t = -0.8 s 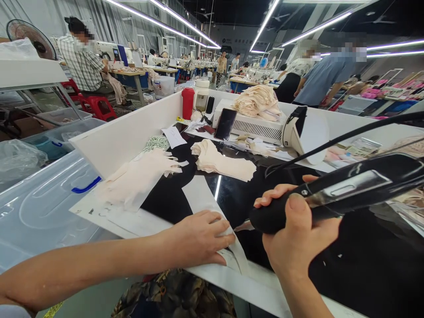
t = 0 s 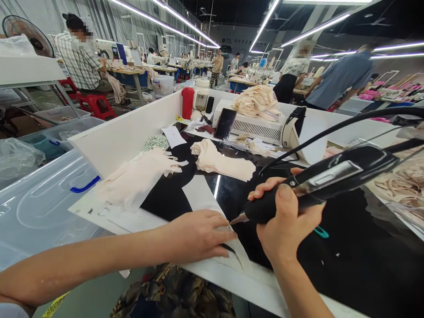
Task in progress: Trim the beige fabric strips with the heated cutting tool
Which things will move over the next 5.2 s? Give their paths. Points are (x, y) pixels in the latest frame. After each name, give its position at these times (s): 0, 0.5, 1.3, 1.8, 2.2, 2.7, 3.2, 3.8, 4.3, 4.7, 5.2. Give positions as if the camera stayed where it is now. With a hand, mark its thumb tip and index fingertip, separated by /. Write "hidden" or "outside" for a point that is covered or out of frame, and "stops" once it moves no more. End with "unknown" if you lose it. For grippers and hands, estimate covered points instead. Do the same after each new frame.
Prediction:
black heated cutting tool: (321, 180) (353, 176) (365, 201) (364, 201) (362, 203) (360, 203) (359, 191) (341, 186) (328, 178) (343, 198) (348, 201)
pale beige fabric piece: (212, 210) (215, 216) (206, 213) (206, 210) (205, 209) (205, 209) (205, 208) (204, 207) (204, 208) (210, 226) (220, 227)
left hand: (228, 257)/(234, 236) (209, 224)/(212, 221) (231, 238)/(229, 246) (232, 236)/(237, 242) (235, 237)/(237, 237) (234, 236)/(239, 236) (233, 236)/(238, 236) (233, 239)/(238, 235) (232, 238)/(238, 235) (236, 258)/(239, 244) (228, 244)/(231, 235)
right hand: (278, 180)/(295, 174) (306, 174)/(319, 170) (310, 196)/(321, 186) (309, 199)/(323, 186) (308, 197)/(322, 187) (308, 199)/(322, 187) (309, 190)/(326, 181) (292, 182)/(310, 176) (285, 175)/(302, 170) (294, 193)/(309, 184) (295, 196)/(311, 186)

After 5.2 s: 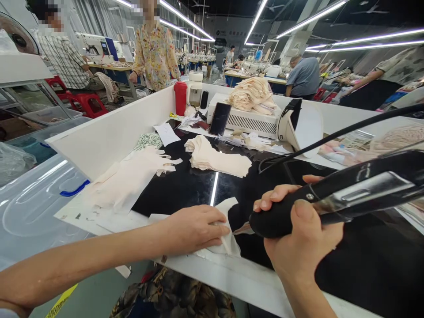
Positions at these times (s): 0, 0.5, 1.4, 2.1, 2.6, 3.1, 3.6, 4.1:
black heated cutting tool: (344, 196) (336, 184) (353, 191) (370, 190) hidden hidden hidden hidden
pale beige fabric piece: (215, 226) (213, 228) (212, 244) (203, 241) (203, 244) (208, 242) stops
left hand: (224, 243)/(227, 234) (224, 243)/(228, 234) (222, 223)/(232, 226) (217, 229)/(226, 224) (211, 246)/(226, 231) stops
right hand: (290, 193)/(306, 181) (289, 182)/(306, 173) (287, 191)/(302, 181) (284, 192)/(297, 179) (282, 193)/(295, 181) (285, 184)/(290, 183) (270, 177)/(280, 178) (267, 169)/(277, 172)

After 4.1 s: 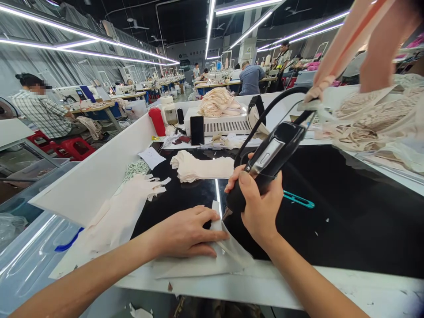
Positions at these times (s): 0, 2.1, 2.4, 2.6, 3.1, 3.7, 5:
black heated cutting tool: (268, 161) (315, 149) stops
pale beige fabric piece: (213, 254) (226, 250) (226, 251) (213, 267) (189, 235) (190, 209) (207, 170)
left hand: (219, 259)/(229, 238) (234, 228)/(240, 228) (215, 227)/(220, 227) (209, 233)/(216, 233) (170, 203)/(184, 209) (184, 188)/(186, 198) (188, 152)/(187, 154)
right hand: (237, 170)/(249, 169) (225, 221)/(211, 232) (207, 226)/(197, 243) (189, 235)/(186, 259) (182, 216)/(193, 214) (187, 211)/(195, 205) (218, 161)/(217, 153)

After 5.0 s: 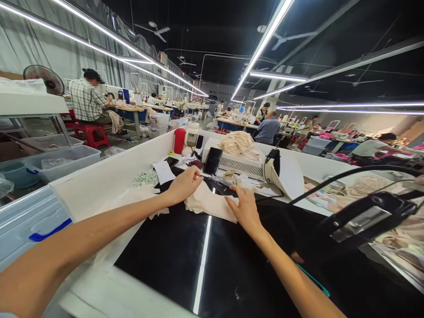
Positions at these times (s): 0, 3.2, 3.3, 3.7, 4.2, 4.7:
pale beige fabric piece: hidden (152, 238) (164, 261) (176, 295) (176, 289) (205, 240)
left hand: (202, 179)/(200, 179) (163, 215)/(161, 213) (173, 236)/(171, 230) (202, 274)/(190, 260) (203, 255)/(194, 261) (207, 237)/(207, 240)

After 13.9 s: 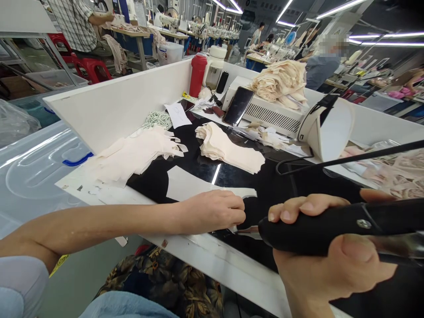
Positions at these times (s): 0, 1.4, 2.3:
black heated cutting tool: (358, 228) (359, 226) (391, 227)
left hand: (235, 220)/(234, 223) (230, 229)/(231, 230) (227, 227)/(227, 227)

